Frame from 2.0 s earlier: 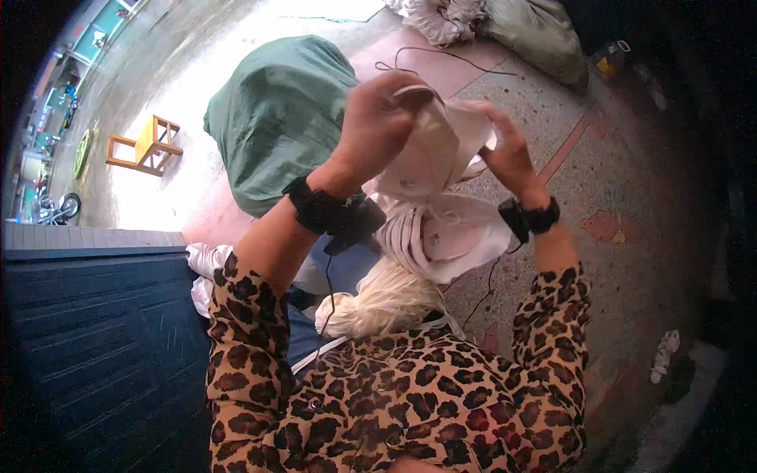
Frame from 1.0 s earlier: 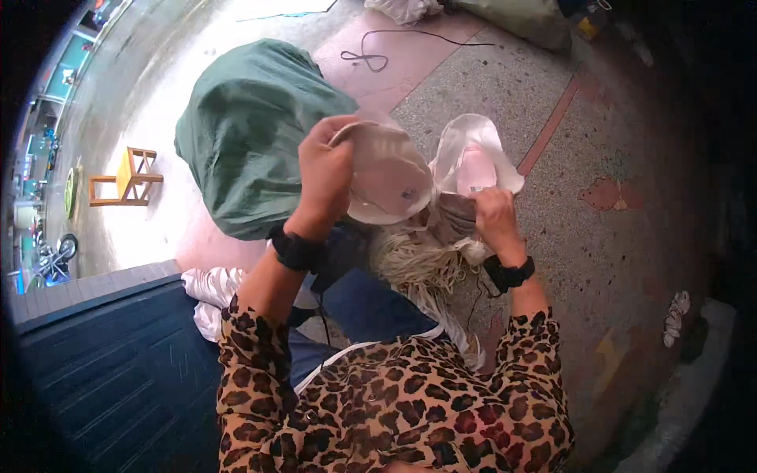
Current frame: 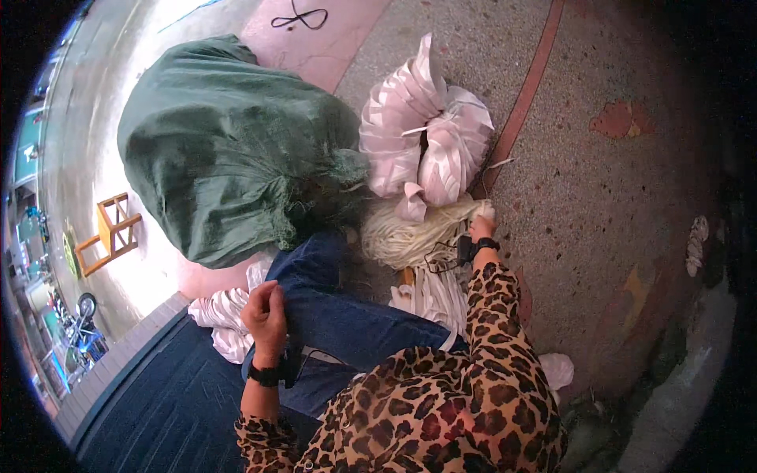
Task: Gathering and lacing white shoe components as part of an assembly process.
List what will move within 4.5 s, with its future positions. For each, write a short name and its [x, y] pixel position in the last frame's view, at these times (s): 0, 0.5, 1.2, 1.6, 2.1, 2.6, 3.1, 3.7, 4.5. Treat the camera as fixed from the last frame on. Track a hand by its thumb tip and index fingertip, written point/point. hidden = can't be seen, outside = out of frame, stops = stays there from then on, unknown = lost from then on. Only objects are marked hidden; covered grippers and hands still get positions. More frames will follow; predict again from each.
bundle of cream shoelaces: [420, 233] [415, 235] [643, 231] outside [235, 369] [186, 362] [212, 425] [239, 436] [252, 414]
left hand: [277, 291]/[274, 285] [273, 295]/[271, 292] [288, 291]/[285, 282] [293, 438]/[197, 416] [218, 439]/[185, 413] [177, 429]/[156, 419] [194, 469]/[169, 431] [224, 460]/[190, 422] [228, 452]/[205, 431]
right hand: [479, 210]/[482, 215] [464, 201]/[465, 213] [649, 235]/[647, 199] [646, 361]/[661, 354] outside/[285, 449] [310, 417]/[298, 392] outside/[203, 435] [249, 456]/[213, 444] [223, 454]/[212, 443]

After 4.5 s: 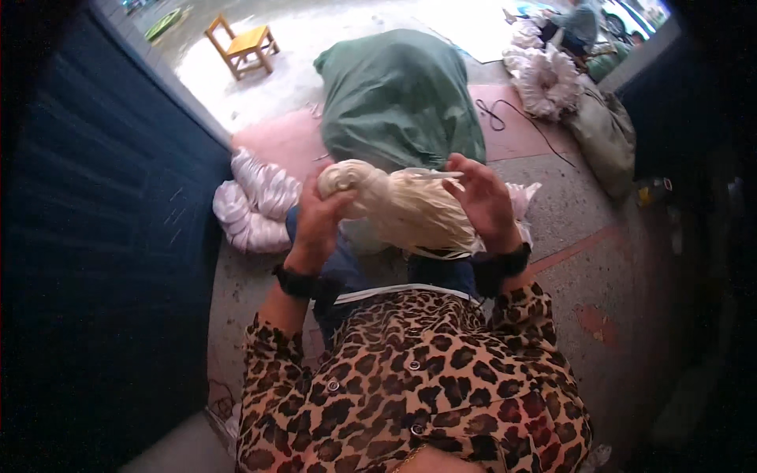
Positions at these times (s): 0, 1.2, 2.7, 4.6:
bundle of cream shoelaces: [396, 201] [401, 212] [407, 219] [419, 207]
left hand: [351, 192]/[342, 166] [375, 220]/[361, 171] [372, 204]/[367, 190] [397, 198]/[384, 188]
right hand: [479, 168]/[461, 161] [416, 223]/[396, 209] [418, 203]/[420, 200] [434, 220]/[445, 209]

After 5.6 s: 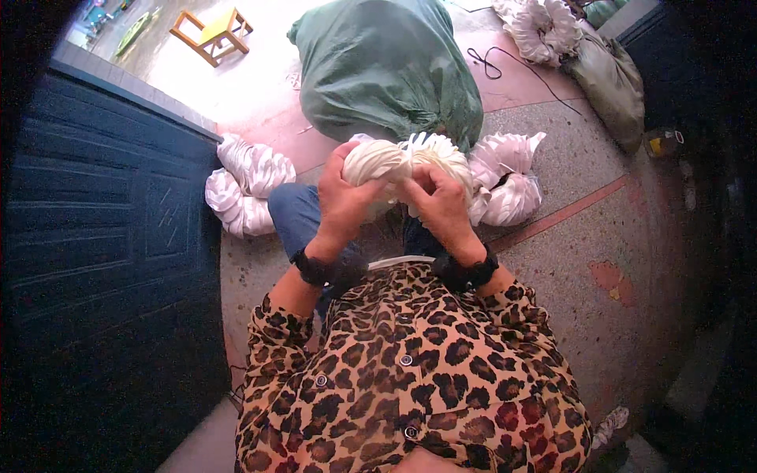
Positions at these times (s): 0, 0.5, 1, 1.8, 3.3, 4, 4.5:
bundle of cream shoelaces: [405, 166] [403, 167] [413, 159] [408, 162] [436, 162] [446, 164] [463, 175]
left hand: [384, 177]/[365, 146] [372, 154]/[360, 134] [392, 151]/[378, 123] [373, 144]/[368, 122] [430, 153]/[424, 109] [427, 158]/[428, 111] [449, 173]/[467, 129]
right hand: [407, 184]/[411, 179] [406, 212]/[401, 208] [428, 188]/[412, 200] [551, 194]/[527, 201] [440, 176]/[429, 102] [464, 157]/[436, 130] [483, 174]/[456, 157]

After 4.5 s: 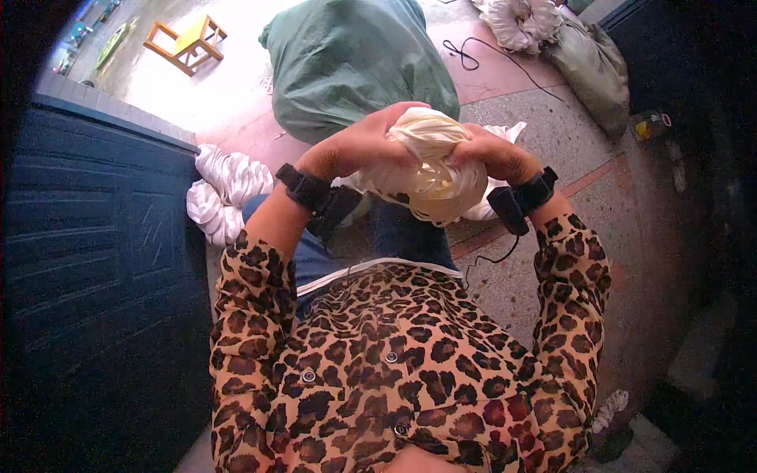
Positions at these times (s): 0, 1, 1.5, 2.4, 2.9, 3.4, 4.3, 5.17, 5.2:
bundle of cream shoelaces: [431, 163] [442, 169] [447, 169] [457, 158] [475, 161] [489, 164] [504, 182] [509, 129] [507, 128]
left hand: [414, 162]/[432, 116] [426, 182]/[443, 118] [428, 175]/[460, 116] [432, 147]/[433, 97] [456, 187]/[466, 180] [428, 164]/[434, 152] [449, 184]/[470, 160] [455, 186]/[500, 164] [452, 199]/[501, 174]
right hand: [451, 161]/[424, 147] [461, 183]/[434, 163] [467, 173]/[434, 148] [493, 169]/[463, 141] [527, 170]/[482, 150] [553, 202]/[504, 177] [577, 231]/[520, 173] [574, 43]/[523, 29] [571, 42]/[522, 29]

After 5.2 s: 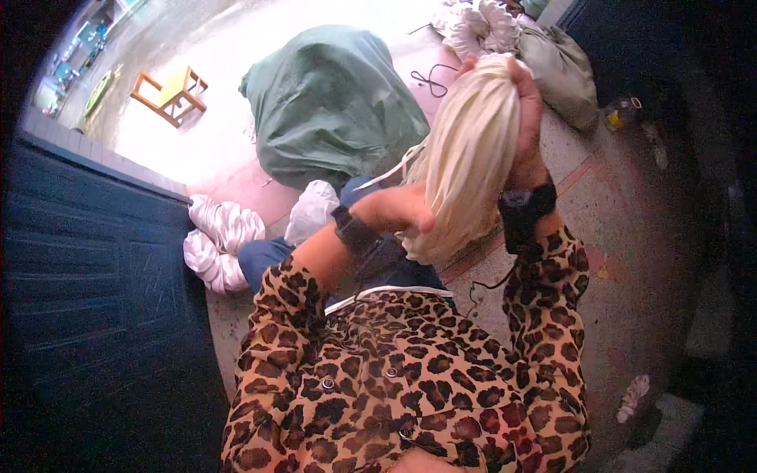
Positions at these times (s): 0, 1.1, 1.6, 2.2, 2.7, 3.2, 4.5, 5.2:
bundle of cream shoelaces: [468, 154] [464, 175] [380, 138] [376, 172] [384, 219] [446, 153] [452, 197] [436, 195]
single cream tie lace: hidden hidden [466, 125] [432, 166] [416, 219] [498, 147] [468, 204] [514, 227]
left hand: [427, 224]/[472, 195] [412, 308]/[430, 258] [234, 209]/[242, 162] [206, 213]/[204, 189] [189, 200]/[178, 181] [266, 182]/[251, 150] [373, 200]/[380, 176] [359, 202]/[367, 183]
right hand: [516, 63]/[471, 60] [535, 70]/[496, 60] [542, 116]/[511, 90] [556, 154]/[532, 127] [564, 219]/[547, 195] [585, 165]/[590, 158] [478, 209]/[477, 211] [574, 242]/[568, 248]

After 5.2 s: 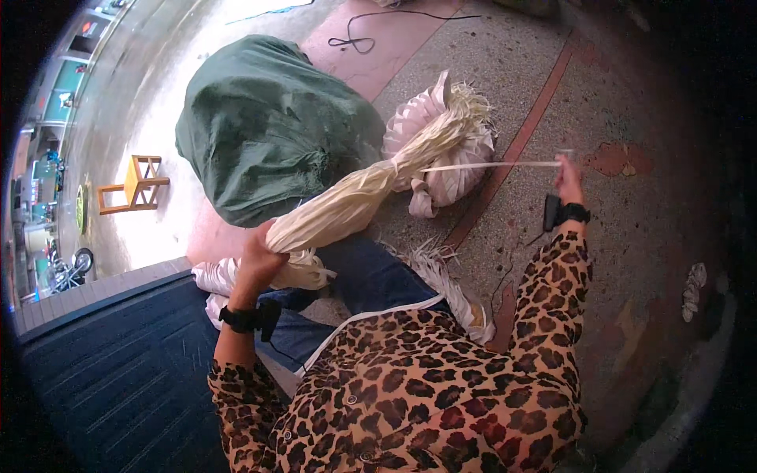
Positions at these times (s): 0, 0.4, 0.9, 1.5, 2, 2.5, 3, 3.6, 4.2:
bundle of cream shoelaces: [361, 195] [371, 199] [363, 200] [357, 193] [370, 207] [384, 197] [388, 190] [389, 187] [391, 184]
single cream tie lace: [485, 164] [419, 172] [427, 154] [518, 195] [482, 219] hidden hidden hidden hidden
left hand: [289, 245]/[288, 223] [306, 253]/[300, 229] [292, 252]/[291, 235] [286, 253]/[290, 236] [298, 267]/[296, 247] [313, 276]/[309, 249] [317, 286]/[308, 257] [311, 289]/[302, 265] [304, 264]/[301, 244]
right hand: [558, 155]/[555, 163] [437, 168]/[442, 169] [432, 138]/[432, 137] [620, 188]/[617, 183] [537, 197]/[538, 203] [475, 168]/[476, 168] [456, 166]/[470, 156] [451, 166]/[460, 155] [473, 175]/[484, 167]

